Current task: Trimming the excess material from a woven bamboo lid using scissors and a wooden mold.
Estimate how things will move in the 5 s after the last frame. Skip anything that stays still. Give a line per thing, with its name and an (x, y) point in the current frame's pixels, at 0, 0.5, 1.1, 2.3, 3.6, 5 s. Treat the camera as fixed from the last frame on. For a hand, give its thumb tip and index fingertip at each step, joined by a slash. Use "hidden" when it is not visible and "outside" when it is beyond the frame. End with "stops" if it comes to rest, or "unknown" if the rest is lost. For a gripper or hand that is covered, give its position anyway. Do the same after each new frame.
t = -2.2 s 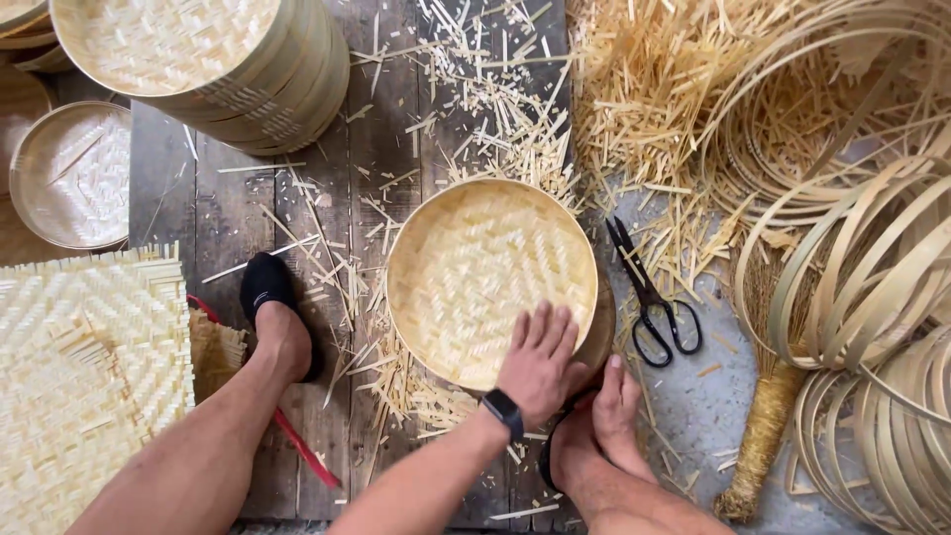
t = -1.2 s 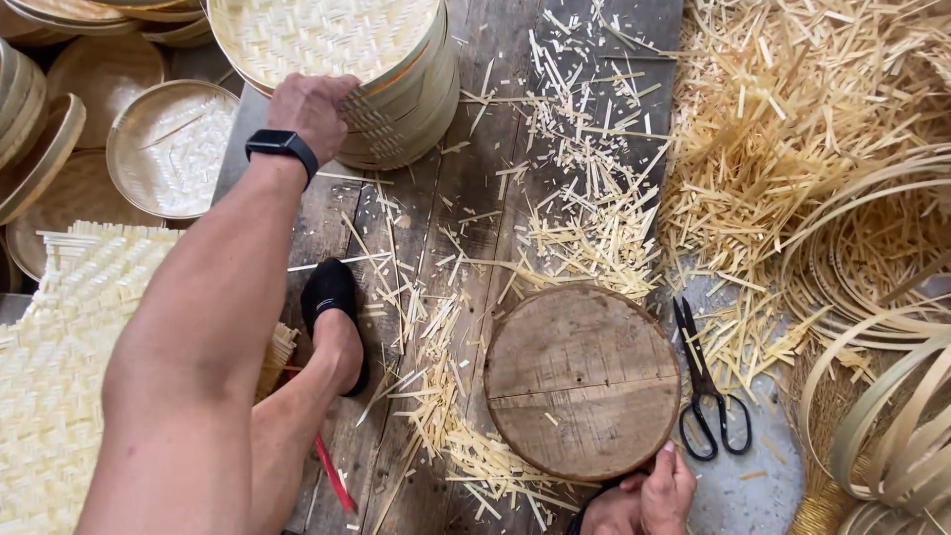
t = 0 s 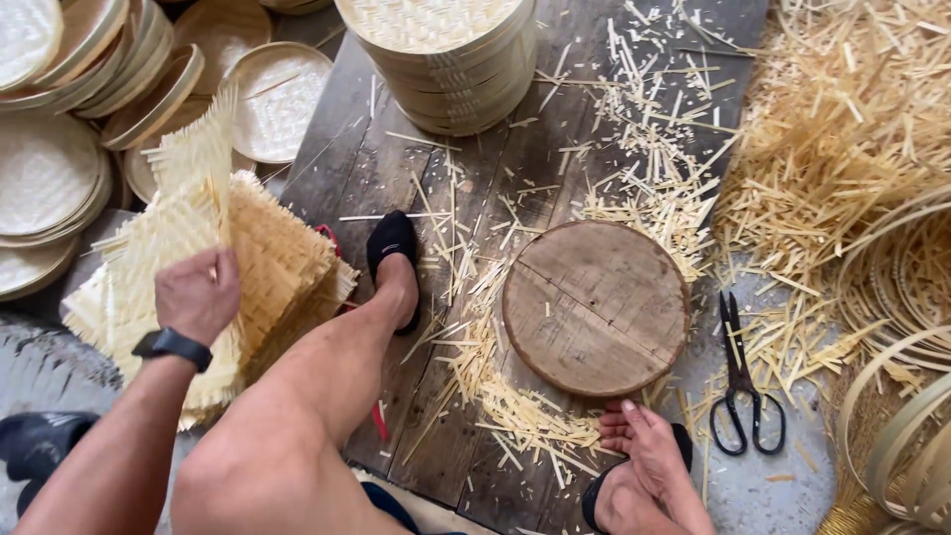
woven bamboo mat: (181, 223) (259, 147) (603, 305) (612, 309) (643, 336) (643, 336)
thin bamboo hoop: hidden hidden hidden hidden (784, 264) (694, 305)
left hand: (220, 251)/(218, 261) (138, 190)/(138, 217) (510, 291)/(508, 287) (517, 295)/(502, 290) (597, 186)/(630, 206) (548, 229)/(561, 260)
right hand: (627, 405)/(610, 412) (685, 384)/(667, 376) (684, 361)/(685, 356) (622, 365)/(642, 322) outside (914, 307)/(884, 352)

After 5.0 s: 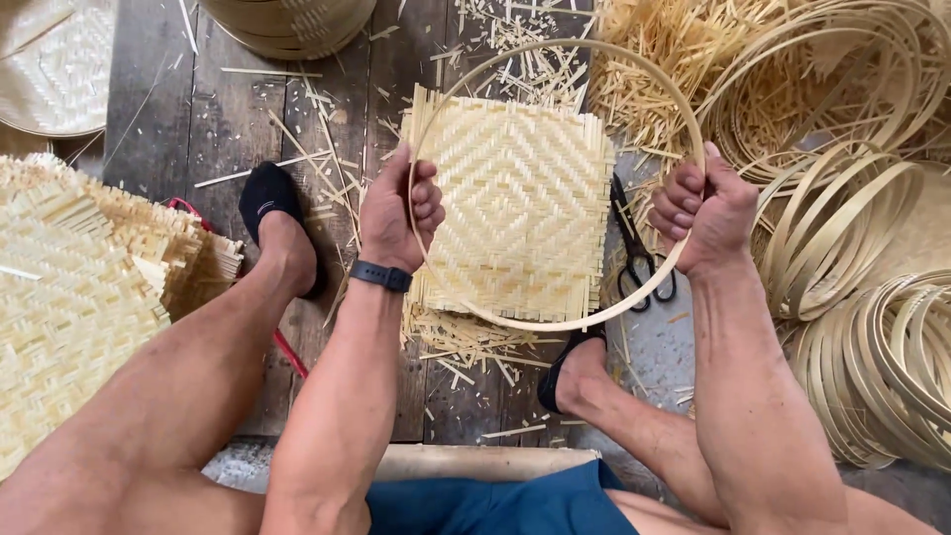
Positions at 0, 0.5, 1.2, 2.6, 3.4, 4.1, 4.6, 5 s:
thin bamboo hoop: (556, 184) (568, 303) (578, 329) (543, 266) (516, 190) (498, 191) (493, 204) (489, 209)
left hand: (400, 141)/(422, 172) (465, 192)/(494, 208) (431, 175)/(450, 257) (460, 134)/(447, 174) (377, 165)/(399, 189) (368, 174)/(386, 168) (400, 207)/(390, 199) (399, 216)/(390, 211)
right hand: (719, 137)/(705, 182) (524, 209)/(563, 140) (468, 236)/(512, 220) (671, 168)/(646, 153) (657, 155)/(620, 175) (600, 181)/(605, 174) (577, 213)/(587, 198) (577, 213)/(587, 209)

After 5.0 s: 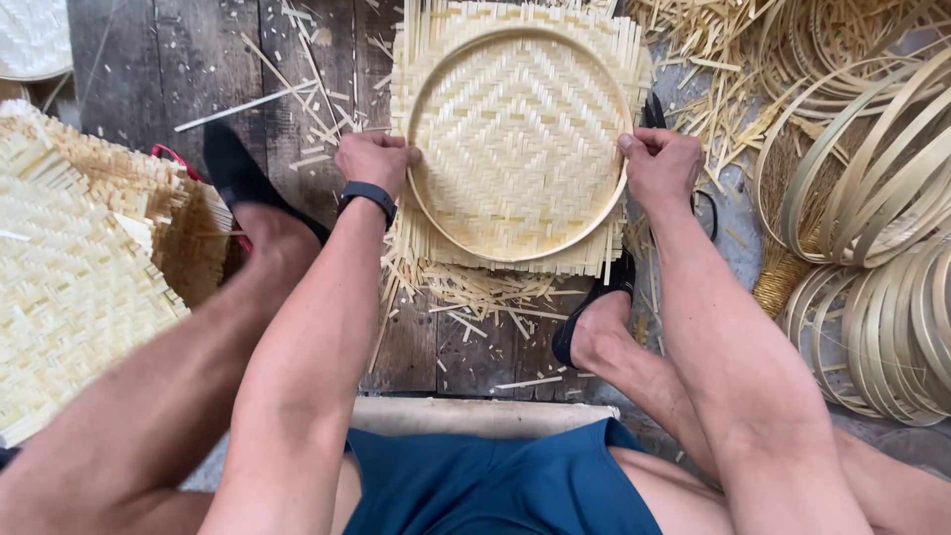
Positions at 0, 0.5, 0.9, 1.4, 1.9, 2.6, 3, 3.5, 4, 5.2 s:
woven bamboo mat: (517, 137) (517, 137) (517, 137) (524, 127) (523, 126) (524, 154) (517, 156) (513, 179) (518, 137) (508, 173)
thin bamboo hoop: (517, 143) (518, 156) (515, 156) (529, 146) (525, 146) (525, 161) (518, 165) (516, 182) (518, 141) (508, 174)
black metal scissors: (660, 131) (660, 131) (660, 131) (660, 131) (660, 131) (660, 131) (660, 131) (660, 131) (660, 131) (649, 183)
left hand: (412, 156)/(401, 149) (411, 165)/(400, 153) (409, 161)/(402, 151) (524, 40)/(520, 10) (527, 27)/(521, 35) (532, 8)/(513, 38) (497, 6)/(489, 5) (424, 68)/(423, 123) (376, 83)/(371, 104) (479, 113)/(412, 95)
right hand: (623, 143)/(635, 136) (623, 140)/(633, 136) (621, 145)/(632, 141) (470, 238)/(485, 168) (550, 44)/outside (606, 43)/(597, 95) outside/(529, 19) (471, 36)/(500, 66) (777, 157)/(784, 153) (647, 200)/(671, 188)

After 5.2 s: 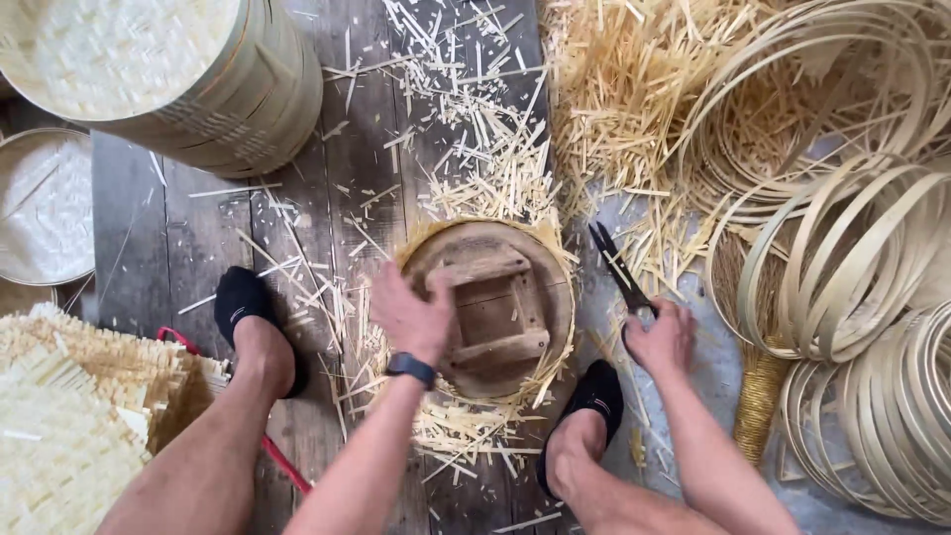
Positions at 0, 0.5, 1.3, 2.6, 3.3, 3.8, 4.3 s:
black metal scissors: (632, 293) (635, 291) (587, 295) (595, 279) (585, 276) (604, 278) (583, 276)
left hand: (446, 267)/(390, 257) (536, 321)/(462, 243) (548, 305)/(471, 259) (513, 365)/(513, 283) (536, 308)/(473, 276) (536, 339)/(490, 283) (526, 361)/(498, 290)
right hand: (629, 313)/(652, 297) (614, 340)/(620, 337) (589, 324)/(626, 318) (610, 296)/(635, 283) (594, 300)/(623, 275) (626, 293)/(642, 292) (604, 296)/(623, 290)

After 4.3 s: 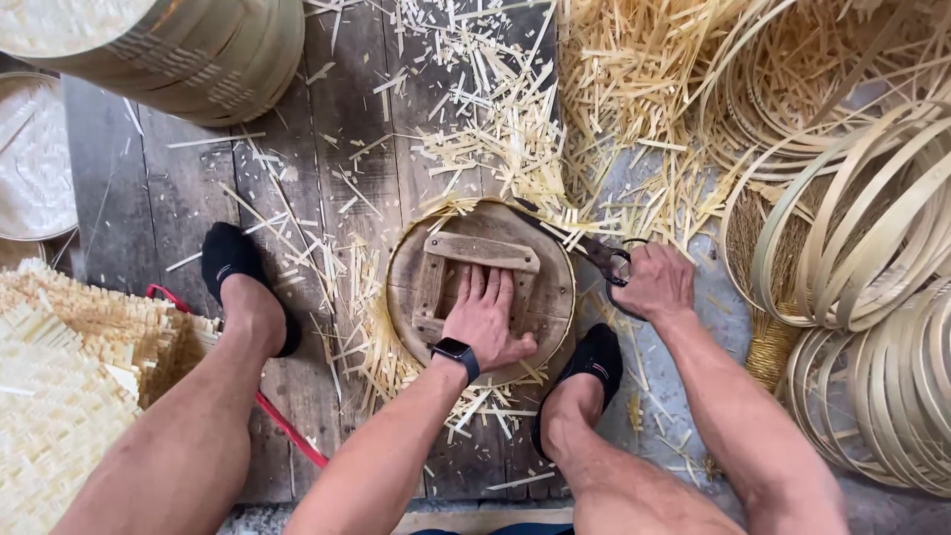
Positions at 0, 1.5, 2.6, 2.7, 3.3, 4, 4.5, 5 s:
black metal scissors: (594, 253) (606, 249) (591, 254) (570, 239) (557, 240) (603, 248) (586, 246) (658, 223)
left hand: (530, 342)/(502, 268) (511, 329)/(492, 264) (515, 355)/(515, 265) (513, 357)/(515, 266) (539, 300)/(477, 268) (518, 362)/(500, 285) (494, 384)/(504, 302) (521, 214)/(514, 208)
right hand: (616, 275)/(636, 268) (629, 261)/(646, 268) (619, 269)/(634, 256) (601, 261)/(622, 252) (589, 268)/(609, 242) (636, 266)/(648, 258) (628, 264)/(630, 258) (629, 291)/(643, 283)

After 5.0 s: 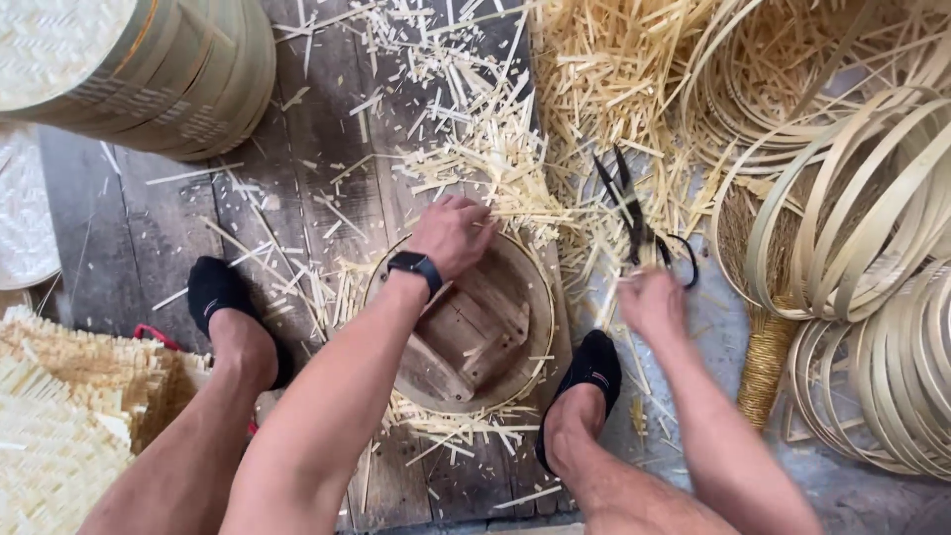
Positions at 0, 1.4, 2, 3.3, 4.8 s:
round wooden mold: (461, 322) (458, 318) (472, 278) (562, 319) (470, 272)
woven bamboo mat: (461, 322) (458, 318) (473, 277) (331, 198) outside
thin bamboo hoop: (461, 322) (458, 318) (473, 277) (331, 198) outside
left hand: (493, 226)/(487, 219) (366, 313)/(363, 321) (425, 364)/(415, 366) (198, 236)/(229, 237) (125, 89)/(167, 78)
right hand: (614, 292)/(628, 282) (541, 350)/(548, 335) (555, 320)/(560, 314) (636, 325)/(577, 293) (587, 324)/(588, 329)

